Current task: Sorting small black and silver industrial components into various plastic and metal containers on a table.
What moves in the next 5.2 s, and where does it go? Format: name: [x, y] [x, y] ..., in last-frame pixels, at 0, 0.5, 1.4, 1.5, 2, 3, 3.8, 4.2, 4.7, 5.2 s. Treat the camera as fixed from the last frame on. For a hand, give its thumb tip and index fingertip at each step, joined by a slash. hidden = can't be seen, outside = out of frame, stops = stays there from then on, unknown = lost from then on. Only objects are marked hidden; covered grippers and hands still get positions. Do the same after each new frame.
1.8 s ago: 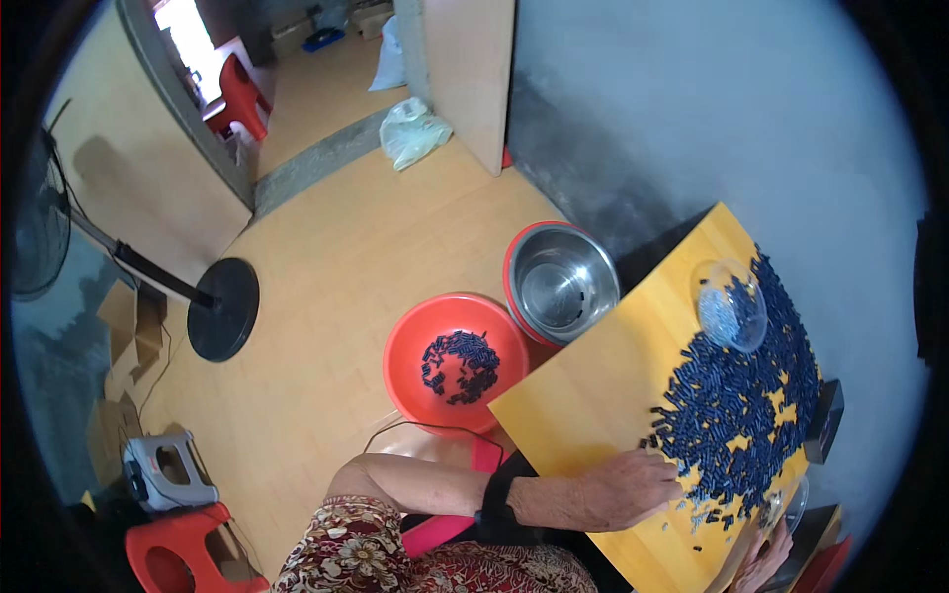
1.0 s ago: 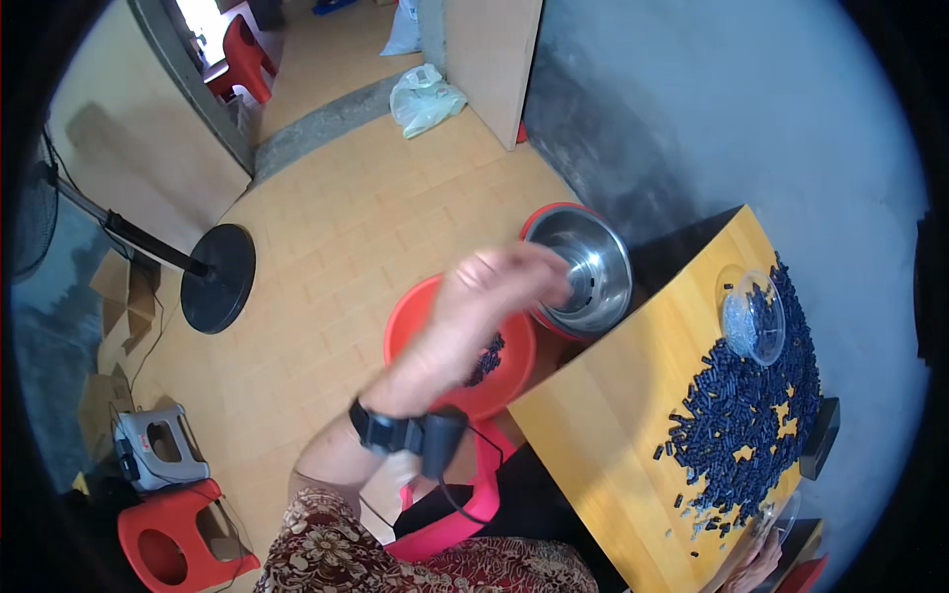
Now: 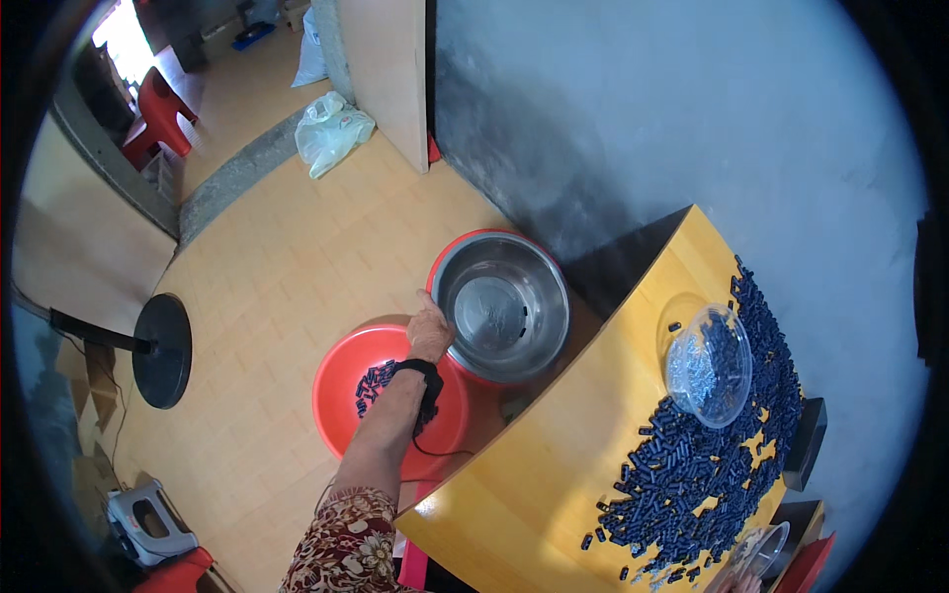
stainless steel basin: [500, 307] [492, 312] [490, 312] [491, 313] [458, 290] [377, 278] [491, 322] [502, 321] [507, 353] [507, 353]
clear plastic bowl: [762, 553] [763, 554] [767, 555] [765, 553] [766, 552] [771, 551] [798, 536] [817, 524] [701, 480] [510, 281]
small batch of black components: hidden hidden hidden hidden hidden hidden hidden hidden [654, 499] [487, 301]
left hand: [448, 325]/[415, 289] [431, 314]/[412, 294] [435, 297]/[426, 278] [438, 292]/[428, 279] [384, 290]/[370, 278] [301, 303]/[289, 294] [450, 331]/[440, 325] [438, 320]/[428, 311] [609, 506]/[614, 437] [470, 327]/[453, 236]
right hand: [759, 534]/[775, 524] [755, 533]/[771, 522] [755, 535]/[769, 522] [755, 538]/[769, 525] [746, 544]/[759, 529] [738, 541]/[747, 528] [747, 471]/[752, 461] [779, 564]/[785, 558] [663, 547]/[667, 526] [657, 567]/[674, 548]

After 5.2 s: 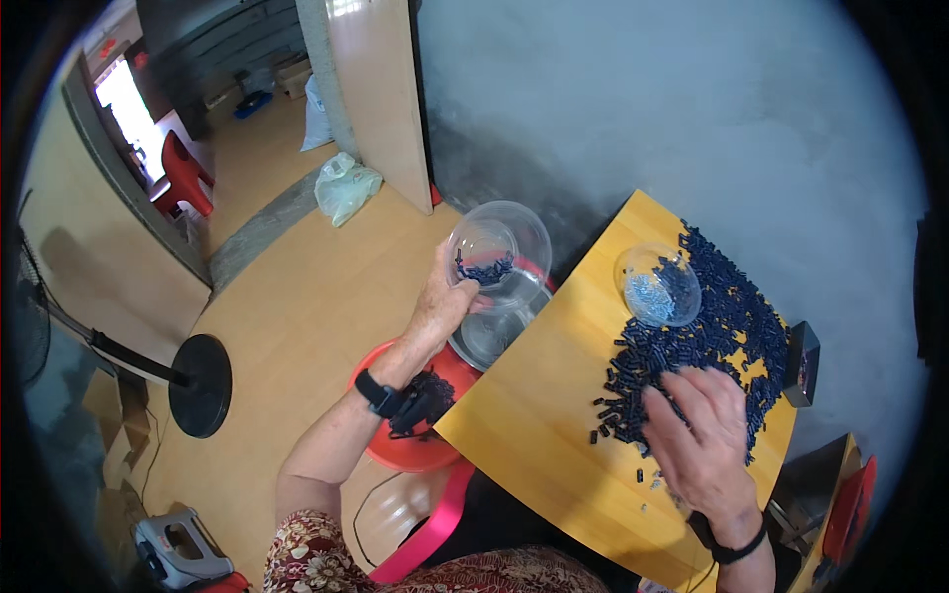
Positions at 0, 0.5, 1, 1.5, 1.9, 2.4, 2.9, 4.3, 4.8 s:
clear plastic bowl: [498, 254] [493, 297] [497, 306] [482, 301] [418, 234] [557, 335] [682, 432] [641, 477] [638, 476]
small batch of black components: [485, 270] [478, 295] [484, 307] [486, 311] hidden hidden hidden hidden hidden
left hand: [475, 286]/[456, 232] [471, 308]/[456, 269] [471, 318]/[461, 284] [455, 303]/[465, 266] [404, 254]/[384, 223] [555, 378]/[547, 314] [670, 453]/[660, 402] [628, 494]/[624, 446] [625, 493]/[619, 445]
right hand: [653, 433]/[653, 396] [738, 478]/[743, 455] [750, 499]/[754, 481] [765, 504]/[771, 490] [750, 522]/[758, 509] [715, 512]/[725, 502] [722, 496]/[728, 488] [730, 448]/[729, 448] [724, 457]/[727, 453]

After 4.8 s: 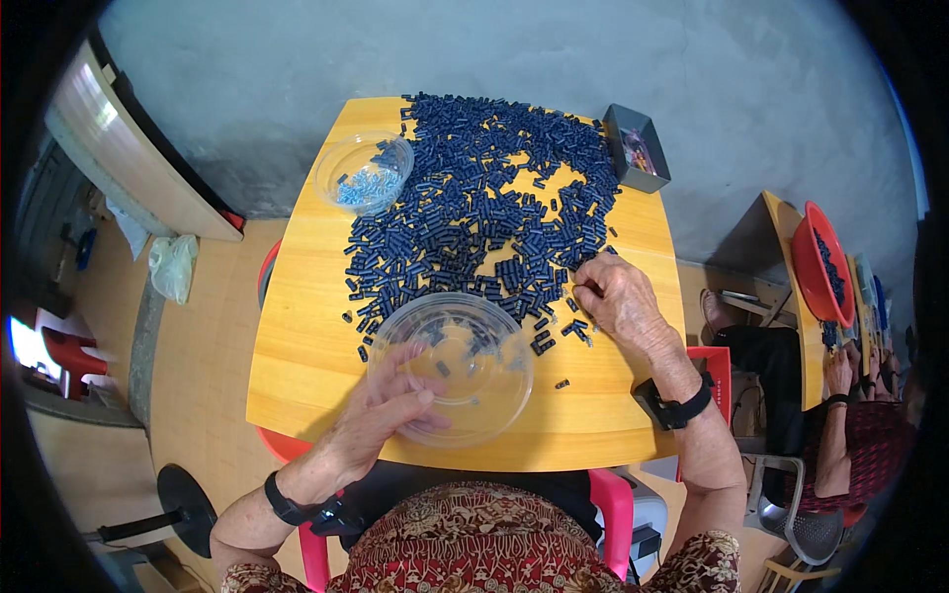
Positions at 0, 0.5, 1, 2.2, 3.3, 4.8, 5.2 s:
clear plastic bowl: [451, 368] [473, 372] [477, 370] [497, 412] [498, 506] [454, 495] [412, 504]
left hand: [430, 396]/[418, 345] [449, 397]/[440, 352] [453, 398]/[443, 351] [481, 428]/[468, 366] [477, 505]/[471, 467] [422, 496]/[428, 474] [372, 501]/[384, 480]
right hand: [581, 290]/[583, 283] [588, 284]/[587, 285] [554, 330]/[550, 327] [594, 315]/[590, 309] [561, 439]/[565, 438] [558, 382]/[561, 372] [547, 372]/[544, 351]

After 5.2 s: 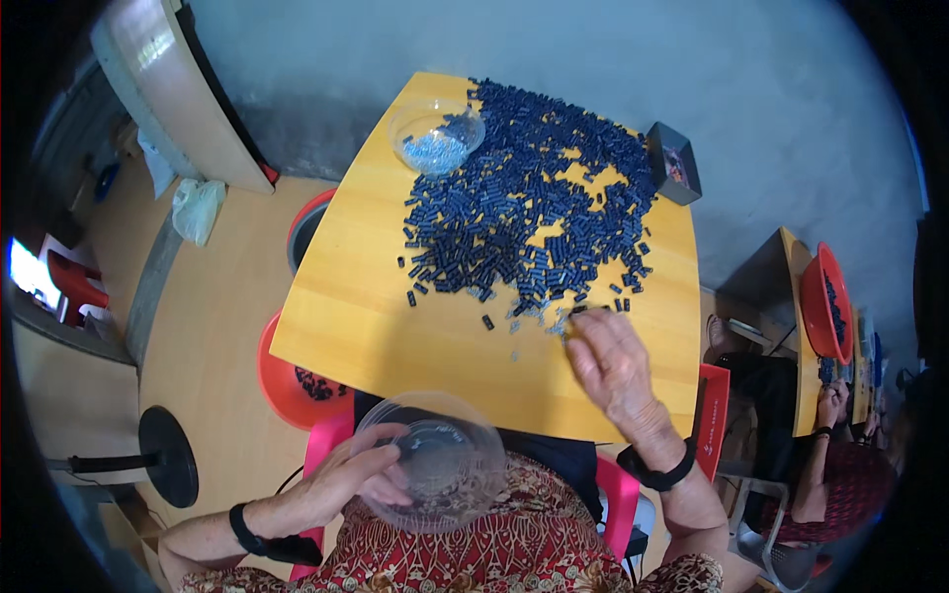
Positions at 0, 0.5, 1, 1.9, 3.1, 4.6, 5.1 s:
clear plastic bowl: [430, 461] [386, 453] [401, 451] stops
bunch of small silver components: [556, 323] [556, 323] [549, 323] [550, 325] [522, 320] [529, 328] [522, 338]
left hand: [393, 451]/[400, 436] [348, 443]/[361, 430] [366, 440]/[372, 435] [359, 441]/[363, 431] [357, 450]/[364, 440] stops
right hand: [580, 344]/[582, 323] [561, 359]/[577, 312] [540, 351]/[551, 304] [552, 360]/[571, 303] [524, 357]/[532, 307] [556, 343]/[561, 289] [494, 395]/[509, 326]

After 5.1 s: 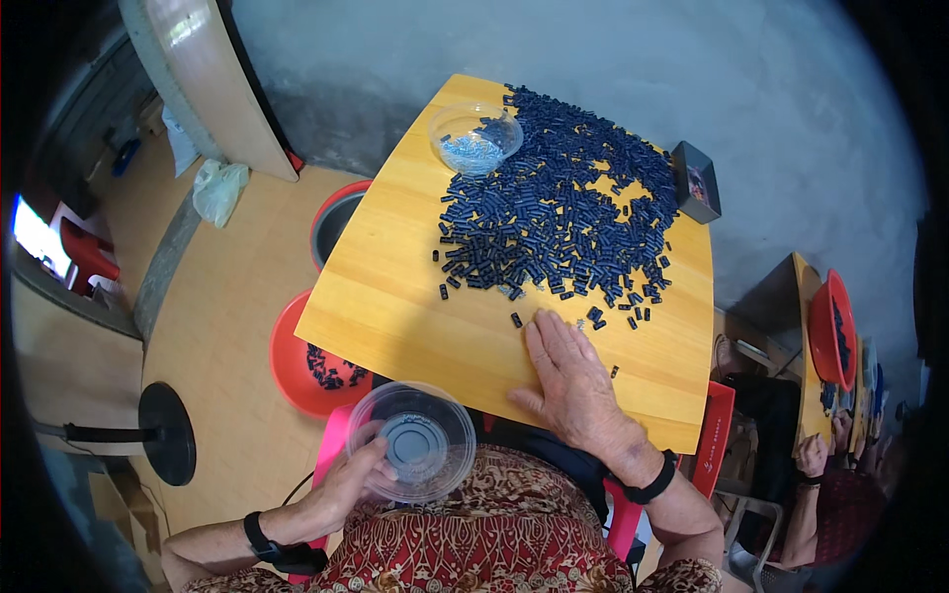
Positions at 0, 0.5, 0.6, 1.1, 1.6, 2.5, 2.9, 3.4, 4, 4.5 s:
clear plastic bowl: [411, 442] [411, 445] [413, 445] [423, 450] [458, 452] [447, 456] [446, 446] [486, 436] [457, 431] [479, 432]
bunch of small silver components: [547, 337] [540, 344] [536, 347] [540, 353] [536, 356] [526, 356] [523, 356] hidden hidden hidden
left hand: [378, 438]/[379, 428] [381, 437]/[374, 428] [385, 438]/[376, 434] [387, 435]/[377, 434] [418, 425]/[426, 421] [407, 464]/[411, 433] [411, 462]/[403, 437] [460, 435]/[455, 392] stops
right hand: [514, 392]/[535, 326] [538, 388]/[563, 323] [531, 385]/[555, 324] [553, 379]/[562, 325] [549, 373]/[551, 324] [535, 379]/[537, 328] [536, 378]/[537, 328] [503, 414]/[509, 346] [464, 481]/[444, 428] [539, 303]/[539, 281]

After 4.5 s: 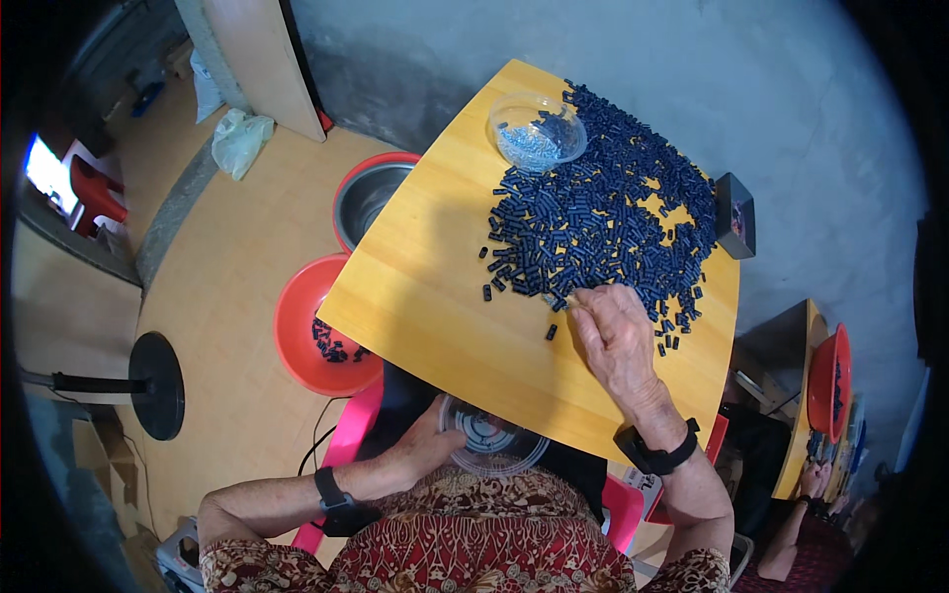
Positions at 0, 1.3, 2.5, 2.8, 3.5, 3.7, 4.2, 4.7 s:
right hand: [578, 316]/[582, 295] [571, 321]/[564, 305] [587, 352]/[575, 331] [564, 423]/[551, 401] [583, 292]/[580, 281] [584, 287]/[580, 274] [587, 289]/[582, 276] [606, 297]/[606, 291]

